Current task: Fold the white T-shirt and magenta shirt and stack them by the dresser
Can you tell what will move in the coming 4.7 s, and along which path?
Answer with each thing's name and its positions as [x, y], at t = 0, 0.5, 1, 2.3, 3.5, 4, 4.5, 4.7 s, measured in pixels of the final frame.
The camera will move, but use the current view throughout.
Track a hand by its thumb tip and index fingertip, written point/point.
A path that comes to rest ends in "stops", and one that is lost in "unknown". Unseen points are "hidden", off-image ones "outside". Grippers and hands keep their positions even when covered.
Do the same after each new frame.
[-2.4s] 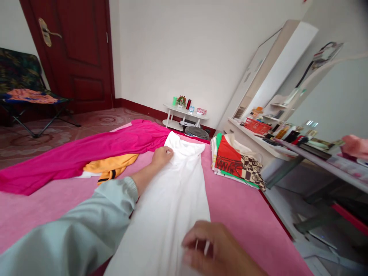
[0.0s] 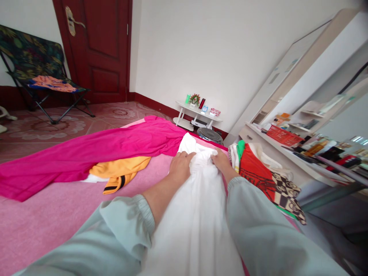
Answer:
left hand: [186, 165]/[195, 153] [190, 166]/[198, 164] [192, 169]/[201, 165] [189, 164]/[197, 151] [198, 164]/[192, 168] [193, 166]/[192, 161] [192, 167]/[195, 167] [191, 167]/[191, 162]
right hand: [213, 157]/[214, 149] [213, 156]/[213, 149] [210, 157]/[208, 153] [198, 164]/[199, 156] [214, 153]/[212, 148] [205, 166]/[199, 163] [208, 163]/[205, 160] [205, 162]/[205, 159]

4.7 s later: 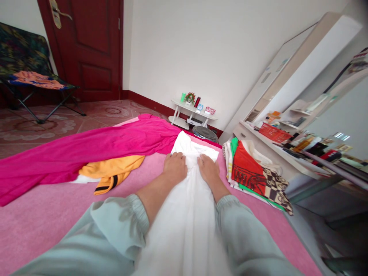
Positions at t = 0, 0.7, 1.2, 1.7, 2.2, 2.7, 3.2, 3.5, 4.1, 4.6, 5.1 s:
white T-shirt: [187, 207] [187, 207] [183, 237] [181, 272] outside outside [192, 191] [191, 187] [193, 192] [196, 194] [199, 200]
left hand: [186, 165]/[185, 160] [186, 166]/[186, 156] [179, 188]/[176, 170] [149, 223]/[162, 204] outside unknown
right hand: [199, 159]/[200, 157] [206, 157]/[213, 155] [210, 189]/[222, 178] outside/[232, 244] outside unknown

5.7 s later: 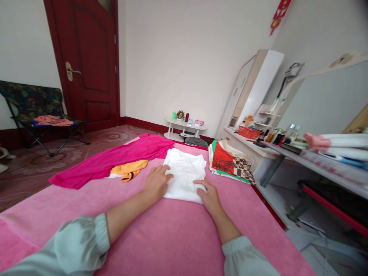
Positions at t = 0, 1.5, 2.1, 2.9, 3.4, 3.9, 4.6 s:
white T-shirt: [185, 174] [182, 179] [180, 174] [179, 182] [178, 180] [181, 182] [183, 176]
left hand: [167, 184]/[174, 179] [198, 167]/[198, 174] [199, 193]/[201, 182] [173, 150]/[171, 147] [174, 159]/[168, 155] [174, 155]/[174, 150] [171, 173]/[169, 163]
right hand: [199, 188]/[193, 182] [196, 165]/[194, 163] [200, 181]/[203, 174] [201, 181]/[202, 177] [200, 184]/[201, 174] stops

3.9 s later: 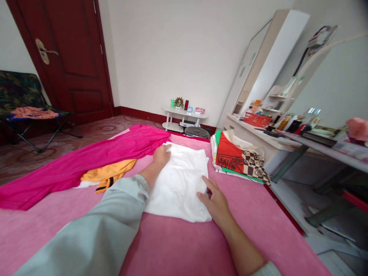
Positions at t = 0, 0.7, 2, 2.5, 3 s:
left hand: [169, 150]/[170, 143] [164, 176]/[163, 162] [195, 193]/[199, 177] [194, 195]/[202, 183] [196, 192]/[192, 170]
right hand: [200, 191]/[202, 175] [200, 192]/[200, 177] [198, 160]/[199, 156] [200, 158]/[202, 154] unknown

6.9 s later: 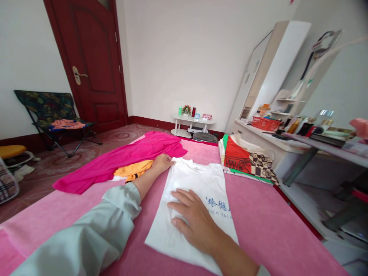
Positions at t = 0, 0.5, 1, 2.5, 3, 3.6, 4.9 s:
left hand: [174, 162]/[172, 162] [180, 154]/[177, 153] [176, 155]/[177, 154] [181, 159]/[184, 153] [197, 169]/[195, 156] [183, 189]/[178, 165] [176, 185]/[171, 183]
right hand: [174, 221]/[167, 206] [174, 220]/[167, 205] [174, 219]/[167, 205] [174, 220]/[167, 205] [204, 187]/[202, 178] [215, 187]/[215, 180] [215, 196]/[218, 187]

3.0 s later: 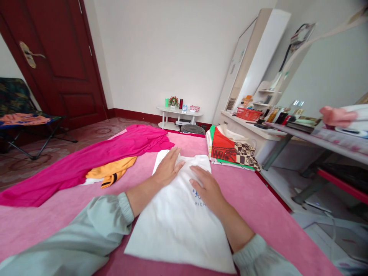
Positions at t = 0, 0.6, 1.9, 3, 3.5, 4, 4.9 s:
white T-shirt: [179, 207] [181, 205] [183, 204] [196, 206] [222, 166] [236, 143] [235, 148]
left hand: [184, 162]/[181, 149] [169, 184]/[164, 160] [161, 181]/[155, 180] [186, 156]/[187, 154] [178, 151]/[179, 149] [181, 152]/[180, 149] [182, 153]/[181, 149]
right hand: [191, 181]/[189, 171] [202, 179]/[202, 172] [202, 188]/[205, 179] [193, 187]/[190, 170] unknown

